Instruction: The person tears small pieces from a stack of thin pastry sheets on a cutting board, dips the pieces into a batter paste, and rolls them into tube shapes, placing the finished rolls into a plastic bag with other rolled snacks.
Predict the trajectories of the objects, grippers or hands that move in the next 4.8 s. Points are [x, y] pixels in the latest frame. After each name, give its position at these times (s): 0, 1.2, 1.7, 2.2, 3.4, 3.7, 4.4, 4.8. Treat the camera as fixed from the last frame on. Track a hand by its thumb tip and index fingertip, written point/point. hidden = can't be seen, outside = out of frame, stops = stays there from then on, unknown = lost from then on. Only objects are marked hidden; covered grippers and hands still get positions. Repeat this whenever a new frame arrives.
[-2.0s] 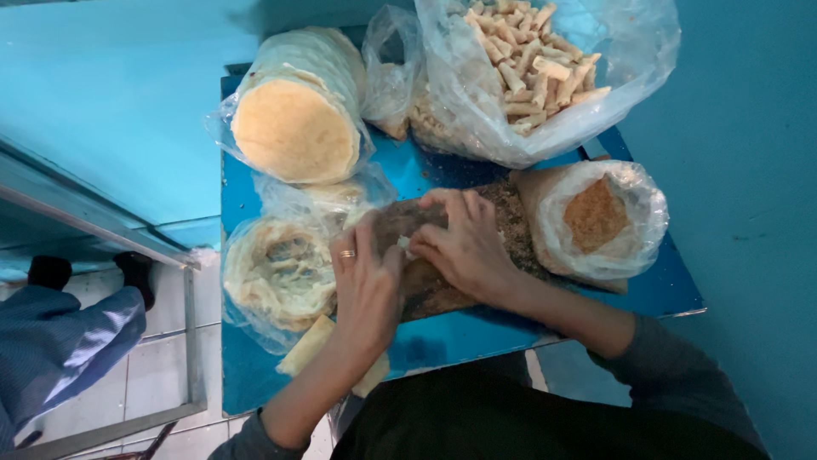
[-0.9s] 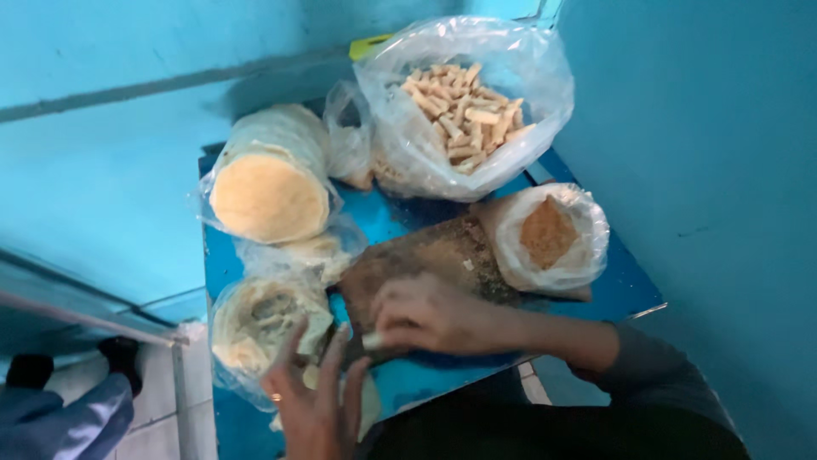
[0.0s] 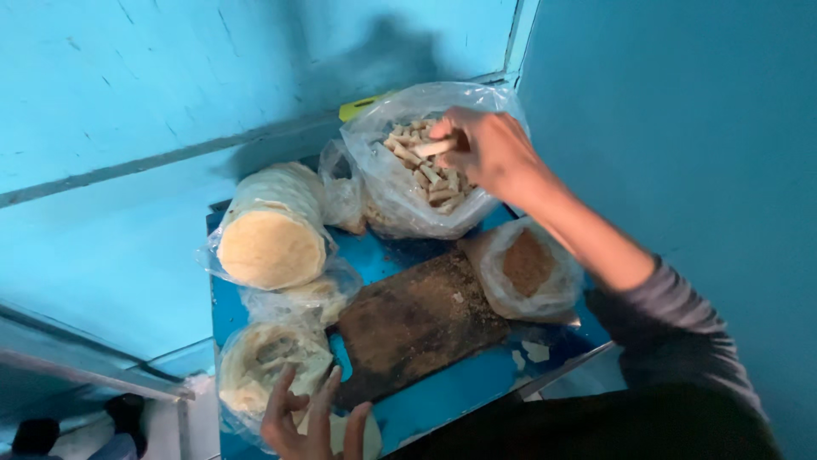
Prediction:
small rolled pastry tube: [434, 148] [454, 174] [432, 315] [422, 331] hidden hidden hidden hidden
wedge-shaped stack of pastry sheets: [347, 434] [347, 434] [347, 434] [347, 434] [347, 434] [320, 435] [376, 362] [363, 368]
left hand: [366, 404]/[334, 376] [314, 419]/[288, 400] [425, 344]/[396, 310] [405, 354]/[400, 344] [322, 440]/[297, 441] [331, 446]/[308, 448] [354, 455]/[313, 428] [375, 450]/[359, 431]
right hand: [444, 163]/[438, 135] [463, 173]/[447, 137] [446, 313]/[429, 289] [434, 364]/[410, 309] [445, 157]/[451, 116] [407, 369]/[393, 336] [403, 376]/[391, 325] [396, 359]/[384, 308]

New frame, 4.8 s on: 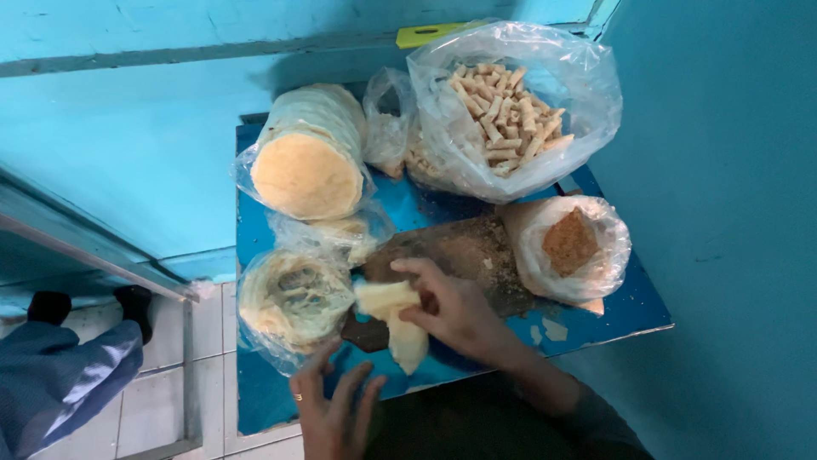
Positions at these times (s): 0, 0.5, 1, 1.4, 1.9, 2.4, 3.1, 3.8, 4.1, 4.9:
wedge-shaped stack of pastry sheets: [398, 319] [382, 339] [368, 364] [335, 367] [327, 373] stops
thin torn pastry piece: hidden hidden [454, 307] [454, 293] [412, 322] [423, 302] [419, 303] [427, 306] [437, 292] [408, 280]
left hand: [377, 387]/[365, 368] [376, 349]/[372, 315] [362, 367]/[357, 347] [325, 373]/[298, 350] [404, 338]/[397, 336] [410, 322]/[413, 308] [419, 327]/[415, 311] [411, 331]/[409, 320] [374, 328]/[382, 316] [323, 350]/[326, 341]
right hand: [415, 310]/[410, 258] [403, 339]/[392, 284] [459, 296]/[458, 263] [453, 270]/[453, 242] [418, 325]/[411, 290] [439, 305]/[432, 280] [436, 325]/[442, 294] [442, 310]/[450, 293] [496, 274]/[500, 260] [429, 314]/[428, 276]

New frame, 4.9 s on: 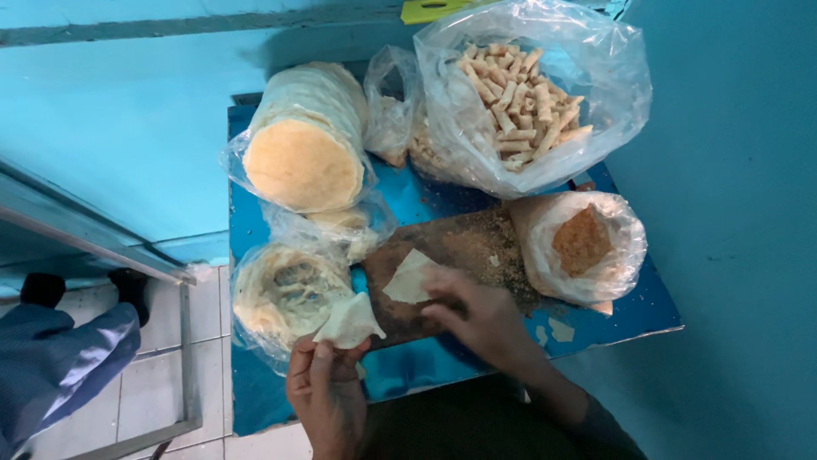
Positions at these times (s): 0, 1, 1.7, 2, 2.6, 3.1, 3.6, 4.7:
thin torn pastry piece: [350, 322] [425, 286] stops
left hand: [321, 346]/[324, 336] [417, 307]/[411, 296] [424, 319]/[418, 290] [435, 321]/[431, 293] [433, 321]/[425, 287] [430, 317]/[424, 291] [420, 326]/[418, 295] [401, 329]/[407, 307]
right hand: [431, 311]/[431, 271] [429, 291]/[429, 255] [446, 263]/[409, 236] [318, 278]/[300, 265] [325, 282]/[332, 277] [411, 269]/[395, 268] [448, 286]/[414, 256] [564, 307]/[530, 288]

